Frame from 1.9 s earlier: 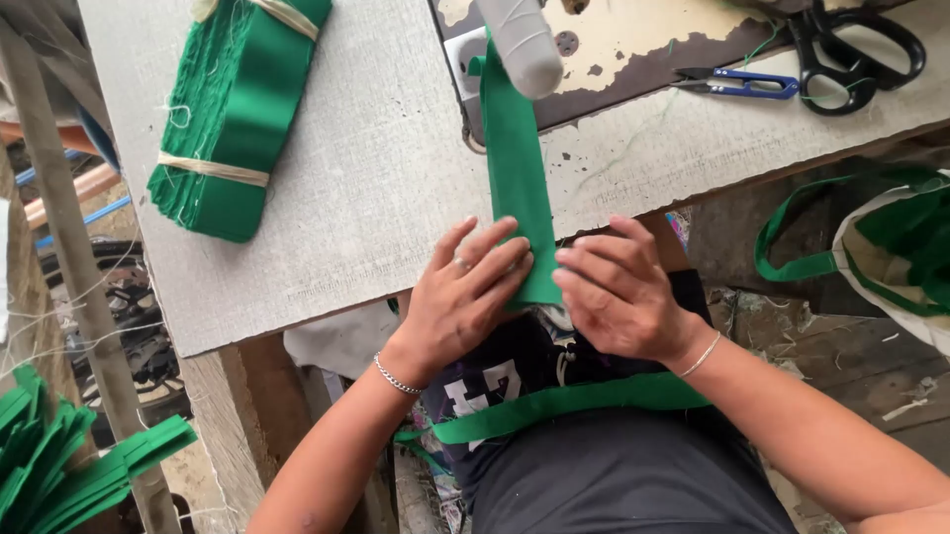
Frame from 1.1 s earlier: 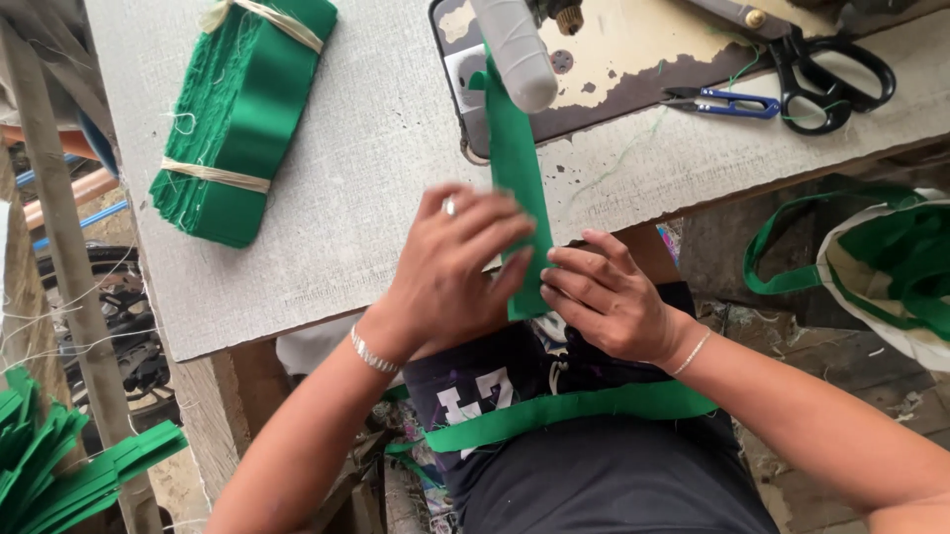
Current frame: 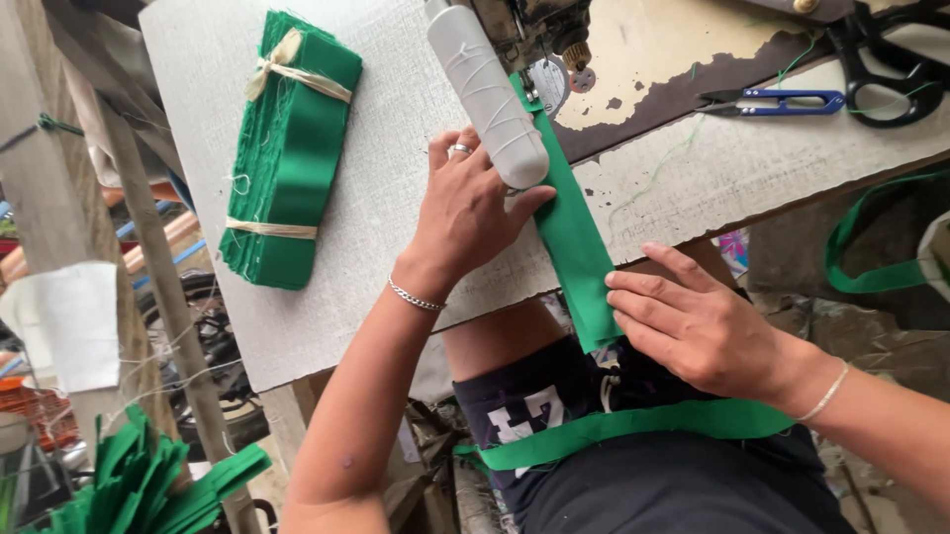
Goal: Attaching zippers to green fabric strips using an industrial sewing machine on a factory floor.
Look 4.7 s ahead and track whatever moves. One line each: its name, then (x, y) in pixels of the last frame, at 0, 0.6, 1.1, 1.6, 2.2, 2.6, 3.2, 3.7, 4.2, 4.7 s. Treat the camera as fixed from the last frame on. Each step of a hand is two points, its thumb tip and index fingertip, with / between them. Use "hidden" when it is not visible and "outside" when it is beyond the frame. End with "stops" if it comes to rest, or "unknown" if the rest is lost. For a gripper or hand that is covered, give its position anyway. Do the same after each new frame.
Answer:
green fabric strip with zipper: (567, 223) (562, 213) (550, 173) (542, 157) (530, 130) (524, 108) (475, 83) (491, 93) (484, 80) (473, 57)
left hand: (550, 195)/(525, 158) (542, 179)/(524, 127) (526, 151)/(523, 136) (556, 239)/(563, 206) (549, 226)/(557, 185) (509, 173)/(511, 174) (522, 153)/(524, 156) (524, 170)/(541, 163) (537, 181)/(538, 153) (531, 152)/(515, 122)
right hand: (629, 329)/(617, 318) (620, 309)/(609, 304) (592, 240)/(585, 252) (587, 247)/(588, 256) (569, 215)/(574, 227) (552, 161)/(545, 171) (552, 142)/(562, 149) (572, 155)/(558, 160) (563, 193)/(550, 153) (558, 176)/(547, 151)

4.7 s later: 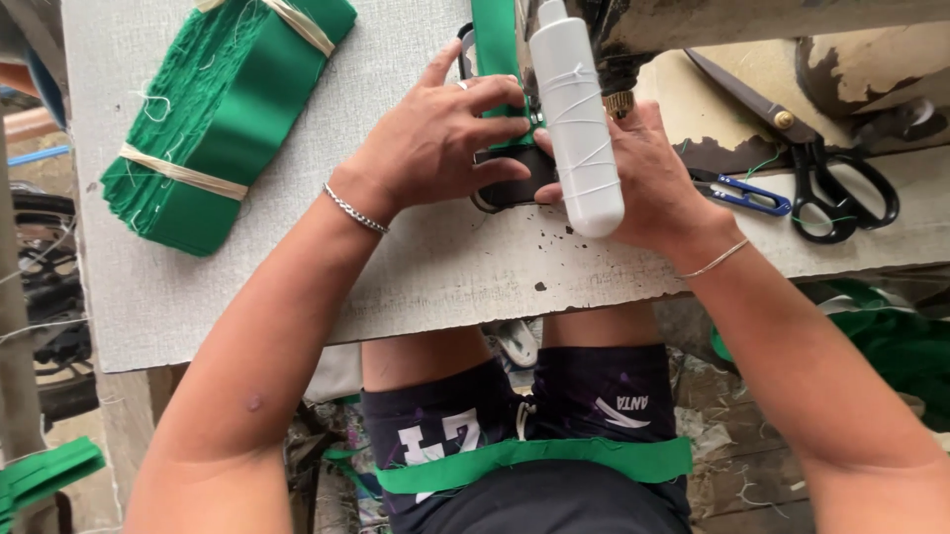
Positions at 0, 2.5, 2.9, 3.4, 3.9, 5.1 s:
green fabric strip with zipper: (496, 52) (373, 326) (405, 401) (419, 399) (427, 394) (492, 396)
blue thread snips: (739, 193) (739, 193) (692, 175) (656, 227) (562, 258) (719, 174)
left hand: (530, 170)/(520, 134) (500, 328)/(486, 292) (400, 372)/(411, 359) (424, 370)/(429, 365) (430, 366)/(432, 359) (483, 420)/(483, 394)
right hand: (544, 200)/(540, 172) outside (697, 186)/(711, 175) (694, 178)/(692, 205) (573, 278)/(565, 257) (515, 369)/(494, 355)

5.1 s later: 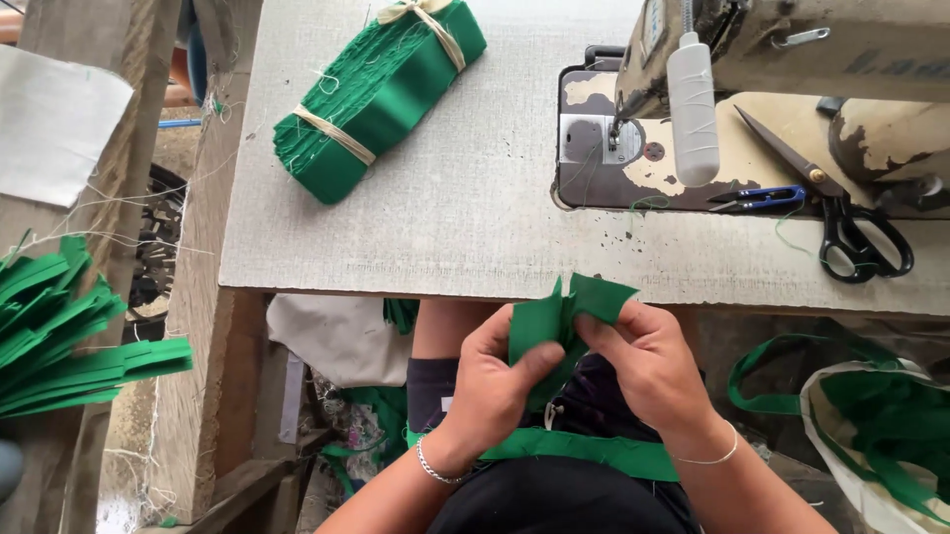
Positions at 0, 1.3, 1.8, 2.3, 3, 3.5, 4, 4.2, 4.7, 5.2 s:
green fabric strip with zipper: (561, 338) (596, 344) (604, 338) (607, 308) (604, 326) (602, 325) (608, 352) (602, 349) (609, 347) (615, 347)
left hand: (558, 346)/(553, 335) (590, 325)/(579, 289) (595, 307)/(552, 311) (597, 268)/(549, 260) (597, 284)/(570, 275) (592, 288)/(557, 299) (582, 335)/(598, 327) (595, 306)/(605, 310) (593, 324)/(602, 316) (604, 330)/(605, 326)
right hand: (582, 320)/(562, 311) (614, 312)/(610, 319) (619, 316)/(615, 315) (625, 270)/(622, 271) (609, 285)/(609, 282) (606, 291)/(613, 299) (617, 305)/(617, 313) (608, 315)/(612, 321) (594, 332)/(597, 329) (612, 324)/(614, 327)

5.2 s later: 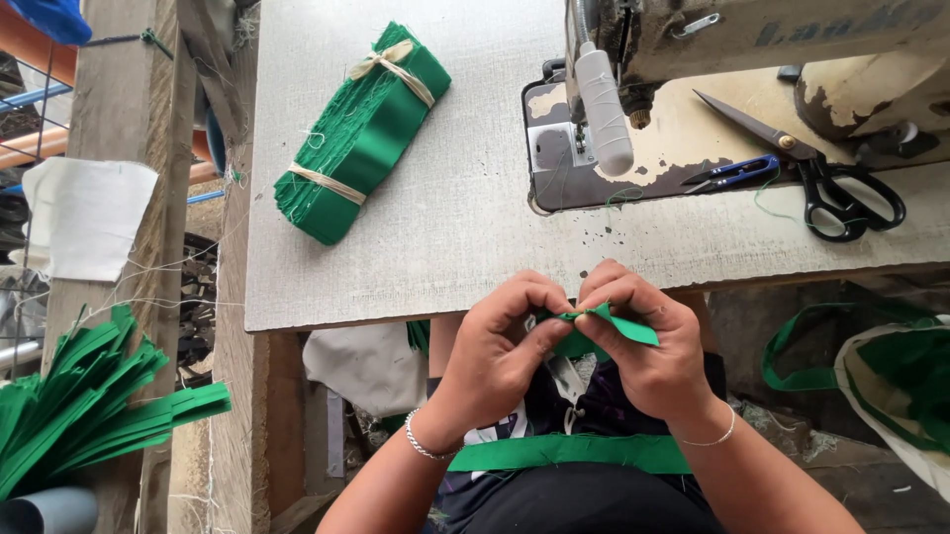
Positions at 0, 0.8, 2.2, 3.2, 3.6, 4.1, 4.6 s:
green fabric strip with zipper: (582, 335) (586, 347) (237, 153) (453, 156) stops
left hand: (568, 320)/(569, 317) (571, 325)/(576, 320) (405, 157)/(386, 183) (560, 181)/(555, 179) stops
right hand: (578, 315)/(579, 317) (582, 314)/(587, 315) (544, 242)/(544, 188) (661, 147)/(662, 163) (591, 177)/(597, 175) (587, 189)/(588, 180) (583, 165)/(587, 167)

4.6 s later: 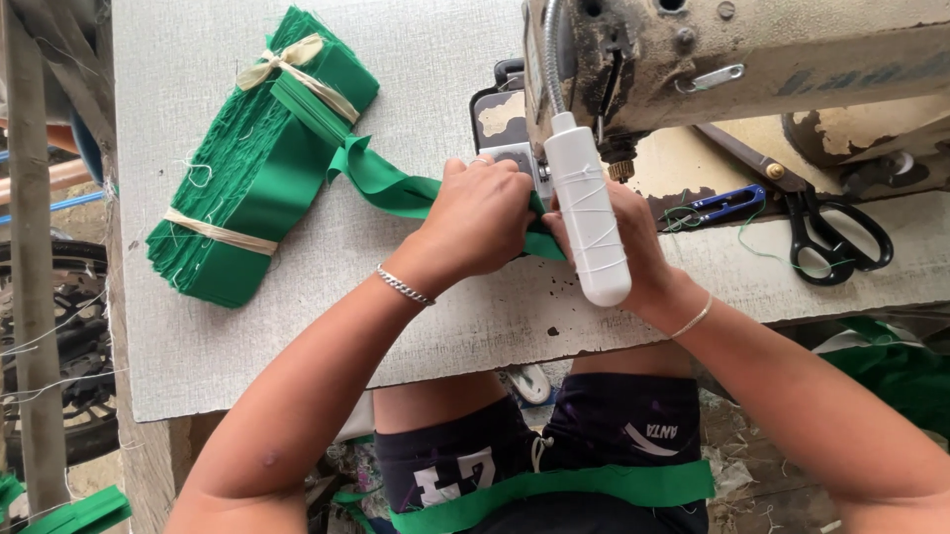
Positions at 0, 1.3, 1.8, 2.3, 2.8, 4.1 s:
green fabric strip with zipper: (395, 188) (415, 183) (411, 181) (410, 188) (418, 185) (406, 193)
left hand: (519, 217)/(515, 214) (523, 244)/(539, 217) (534, 231)/(542, 199) (532, 243)/(541, 206) (544, 245)/(543, 202) (549, 258)/(533, 212)
right hand: (550, 210)/(554, 211) (554, 263)/(556, 249) (563, 234)/(553, 215) (573, 241)/(548, 208) (643, 162)/(554, 178) (572, 200)/(561, 177)

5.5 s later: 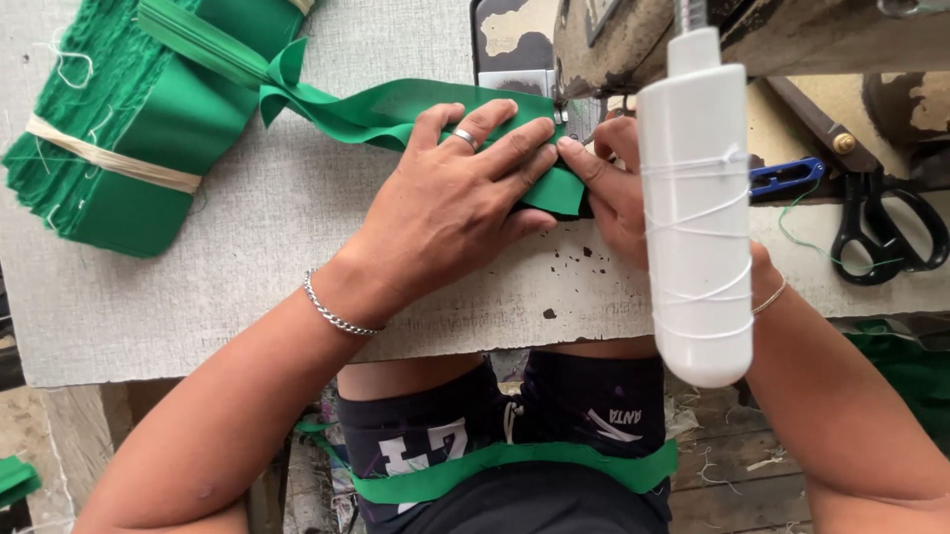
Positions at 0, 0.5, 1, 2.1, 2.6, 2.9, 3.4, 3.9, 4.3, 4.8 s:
green fabric strip with zipper: (378, 116) (365, 100) (374, 93) (370, 85) (362, 89) (357, 99) (537, 208) (517, 269) (565, 284) (575, 289)
left hand: (556, 220)/(552, 146) (554, 210)/(540, 140) (561, 208)/(548, 122) (558, 201)/(549, 115) (553, 202)/(540, 125) (551, 206)/(538, 128) (516, 272)/(530, 257) (529, 227)/(571, 199) (565, 259)/(578, 212) (571, 241)/(585, 197)
right hand: (595, 169)/(560, 141) (712, 92)/(641, 120) (676, 121)/(638, 134) (896, 249)/(895, 244) unknown

